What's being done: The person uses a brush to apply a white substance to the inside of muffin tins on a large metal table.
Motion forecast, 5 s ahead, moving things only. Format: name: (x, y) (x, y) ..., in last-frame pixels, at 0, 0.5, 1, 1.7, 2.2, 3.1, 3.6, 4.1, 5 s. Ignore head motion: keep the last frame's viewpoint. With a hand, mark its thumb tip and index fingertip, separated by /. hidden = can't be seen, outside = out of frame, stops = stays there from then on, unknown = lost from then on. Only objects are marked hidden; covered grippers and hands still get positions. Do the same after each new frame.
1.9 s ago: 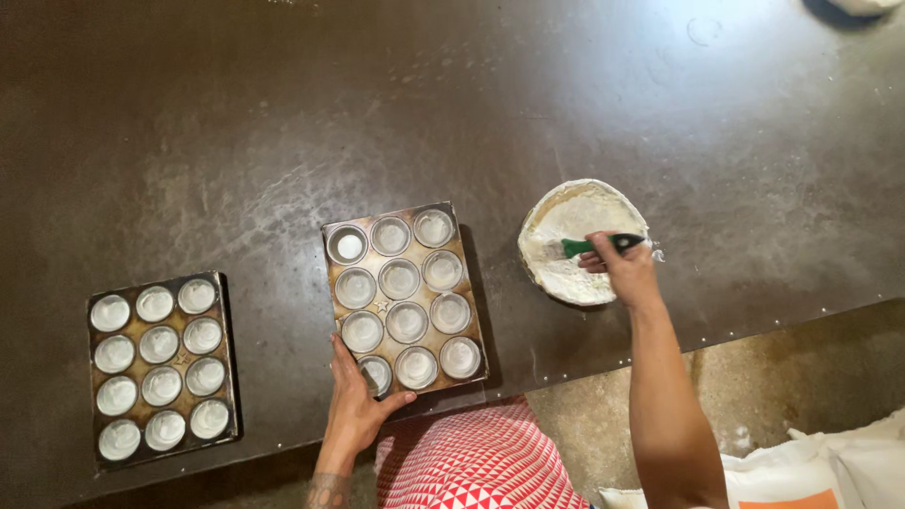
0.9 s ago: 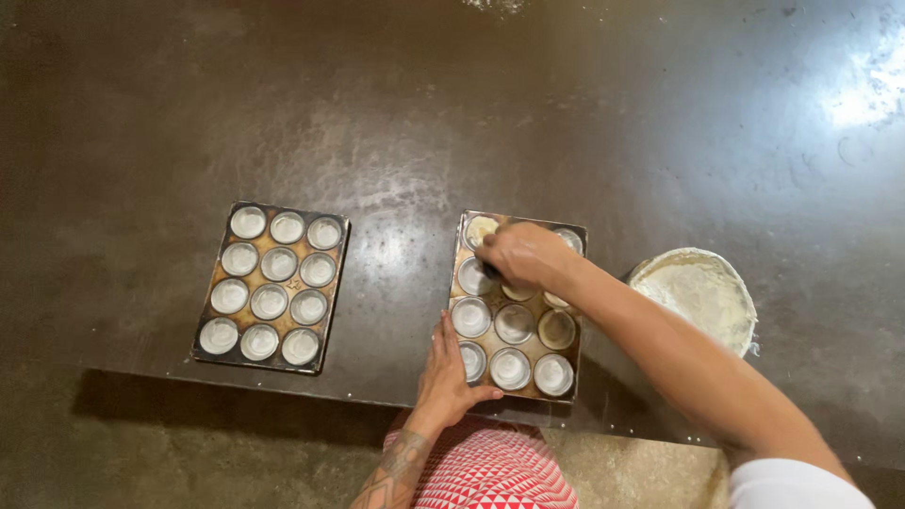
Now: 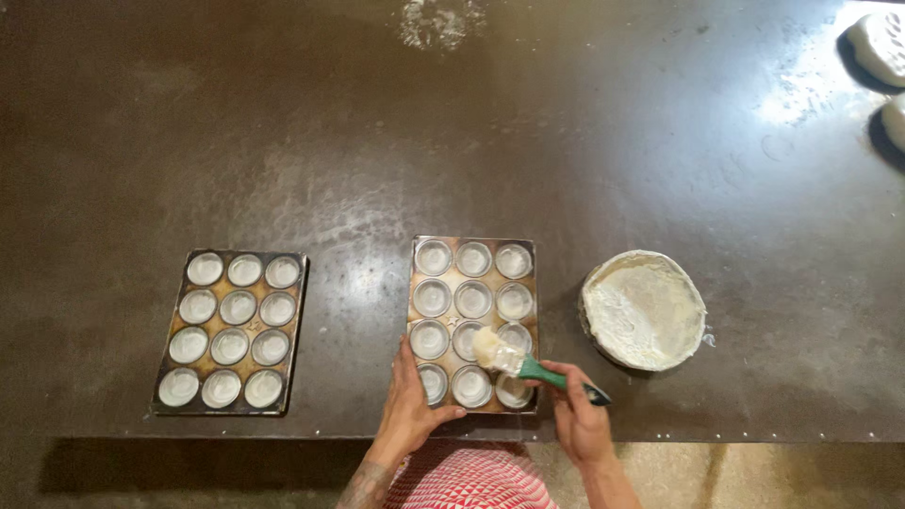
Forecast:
green-handled brush: (533, 369) (534, 366) (578, 343) (597, 321) (588, 331) (580, 336) (615, 373) (601, 410) (680, 339)
twelve-cup muffin tin: (472, 321) (503, 328) (513, 325) (179, 319) stops
twelve-cup muffin tin: (233, 328) (233, 328) (233, 328) (233, 328) (233, 328) (230, 309) (193, 308) (181, 322) (181, 322)
left hand: (463, 414)/(402, 334) (424, 374)/(404, 365) (425, 380)/(417, 360) (275, 355)/(249, 349) (278, 354)/(253, 352) (235, 370)/(230, 371) (201, 375)/(190, 373) (411, 377)/(368, 330) (467, 406)/(395, 337)
right hand: (579, 378)/(550, 366) (570, 365)/(540, 361) (628, 349)/(589, 338) (644, 341)/(611, 319) (636, 350)/(608, 329) (623, 354)/(598, 335) (655, 398)/(632, 373) (630, 414)/(609, 406) (696, 328)/(681, 331)

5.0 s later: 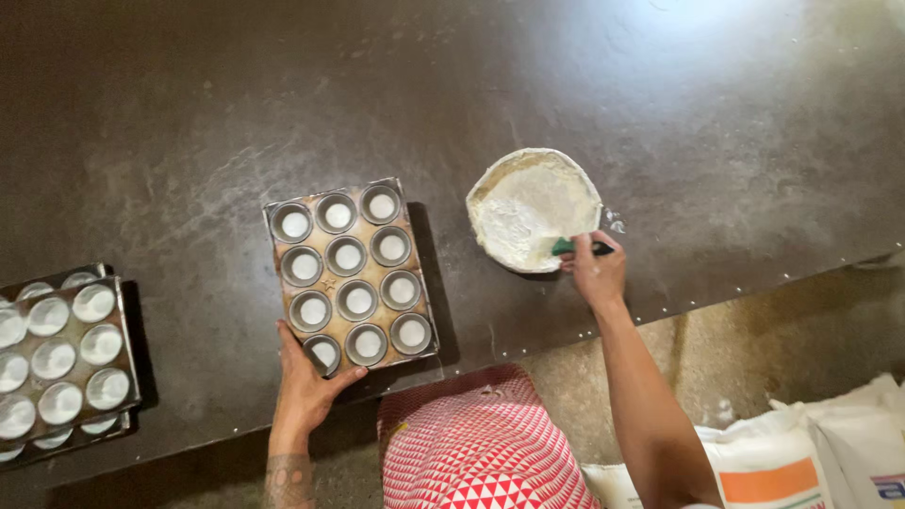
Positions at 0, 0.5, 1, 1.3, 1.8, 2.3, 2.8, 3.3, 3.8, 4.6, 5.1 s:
green-handled brush: (568, 247) (465, 368) (403, 332) (449, 340) (550, 292) (536, 240) (509, 302) (380, 377) (402, 342) (520, 243) (502, 211)
left hand: (366, 373)/(275, 325) (361, 381)/(282, 324) (354, 379)/(276, 323) (352, 378)/(275, 322) (360, 378)/(277, 322) (370, 382)/(281, 329) (366, 387)/(285, 329) (353, 385)/(286, 326) (350, 381)/(283, 324) (350, 380)/(284, 324) (360, 381)/(294, 327)
right hand: (579, 233)/(569, 239) (491, 394)/(473, 366) (393, 337)/(407, 336) (486, 333)/(461, 333) (569, 297)/(568, 289) (535, 240)/(536, 241) (540, 301)/(524, 295) (406, 412)/(384, 395) (433, 329)/(413, 332) (519, 240)/(523, 242) (506, 203)/(509, 203)

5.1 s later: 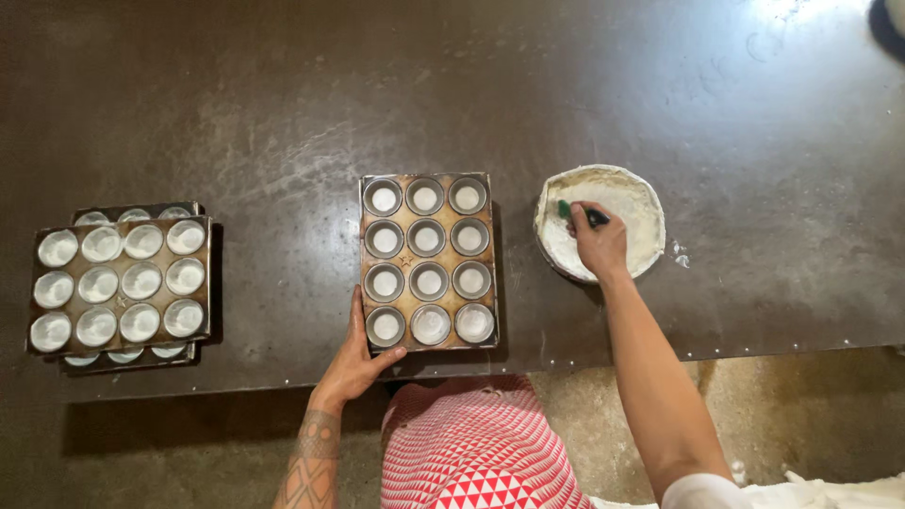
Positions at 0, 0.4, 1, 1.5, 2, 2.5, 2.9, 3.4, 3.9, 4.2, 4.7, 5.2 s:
green-handled brush: (571, 212) (524, 294) (371, 339) (478, 336) (564, 319) (587, 207) (605, 225) (589, 250) (474, 307) (471, 266) (563, 307) (608, 235)
left hand: (408, 349)/(354, 286) (403, 353)/(350, 287) (399, 346)/(358, 282) (398, 345)/(352, 283) (347, 306)/(340, 283) (361, 321)/(351, 297) (364, 320)/(351, 296) (354, 321)/(349, 291) (406, 358)/(339, 290) (406, 359)/(343, 288) (407, 354)/(345, 285) (418, 357)/(345, 290)
right hand: (578, 205)/(579, 206) (552, 302)/(543, 292) (374, 350)/(370, 338) (519, 344)/(489, 329) (583, 326)/(578, 317) (594, 200)/(585, 202) (623, 228)/(615, 222) (600, 270)/(606, 253) (499, 347)/(472, 318) (458, 263)/(467, 259) (603, 328)/(582, 307) (621, 238)/(615, 234)

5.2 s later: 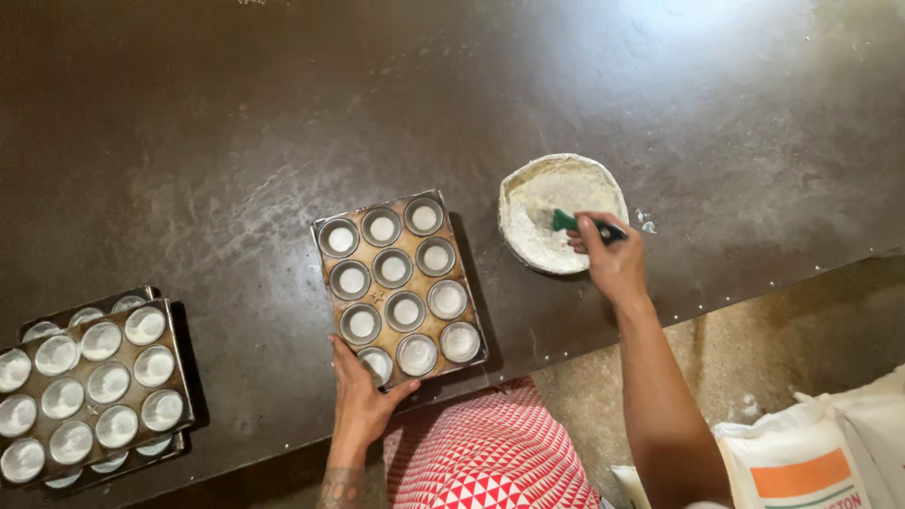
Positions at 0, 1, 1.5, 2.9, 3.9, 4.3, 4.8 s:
green-handled brush: (570, 222) (493, 319) (407, 305) (572, 233) (407, 317) (376, 347) (374, 299)
right hand: (582, 222)/(576, 219) (520, 332)/(513, 315) (396, 321)/(410, 315) (581, 221)/(572, 226) (437, 349)/(411, 325) (421, 367)/(379, 354) (369, 274)/(373, 292)

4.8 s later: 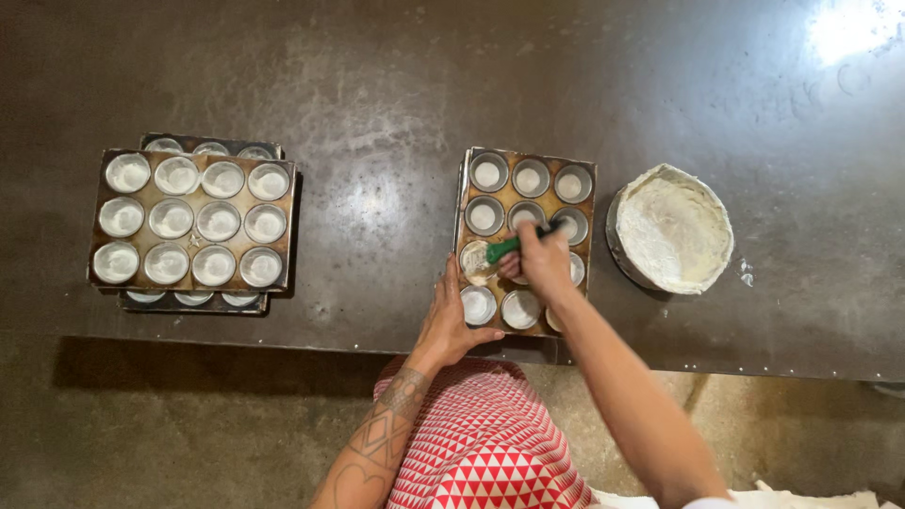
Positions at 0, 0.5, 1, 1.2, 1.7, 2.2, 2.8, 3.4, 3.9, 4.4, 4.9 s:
green-handled brush: (503, 249) (695, 310) (695, 265) (661, 246) (656, 279) (589, 220) (698, 262) (700, 237) (579, 264) (550, 213) (696, 264)
left hand: (501, 338)/(446, 254) (500, 342)/(447, 261) (517, 348)/(447, 269) (521, 352)/(454, 272) (518, 353)/(452, 272) (510, 347)/(449, 265) (509, 348)/(447, 267) (514, 355)/(450, 273) (510, 353)/(448, 270) stops
right hand: (511, 225)/(502, 243) (732, 316)/(708, 309) (711, 255)/(694, 261) (685, 239)/(670, 241) (665, 314)/(659, 289) (596, 197)/(588, 217) (716, 261)/(705, 262) (736, 242)/(711, 239) (609, 301)/(584, 274) (557, 187)/(550, 211) (727, 272)/(707, 265)

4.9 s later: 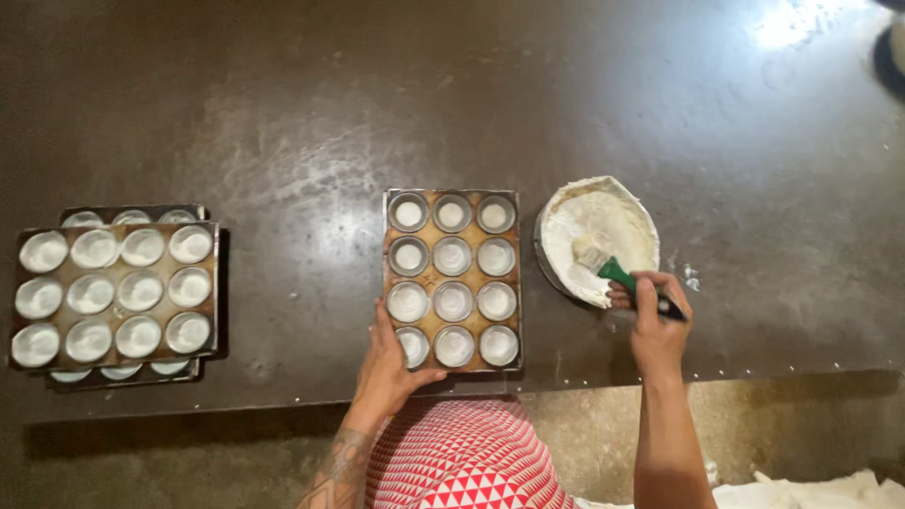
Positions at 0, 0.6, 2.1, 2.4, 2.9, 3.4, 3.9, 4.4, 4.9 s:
green-handled brush: (618, 273) (582, 228) (482, 248) (610, 263) (601, 224) (542, 245) (515, 202) (617, 274) (589, 225)
right hand: (645, 279)/(629, 272) (596, 221)/(583, 223) (520, 252)/(497, 248) (626, 258)/(619, 257) (626, 226)/(608, 219) (559, 280)/(543, 256) (520, 181)/(512, 203) (648, 277)/(629, 268) (617, 226)/(593, 218)

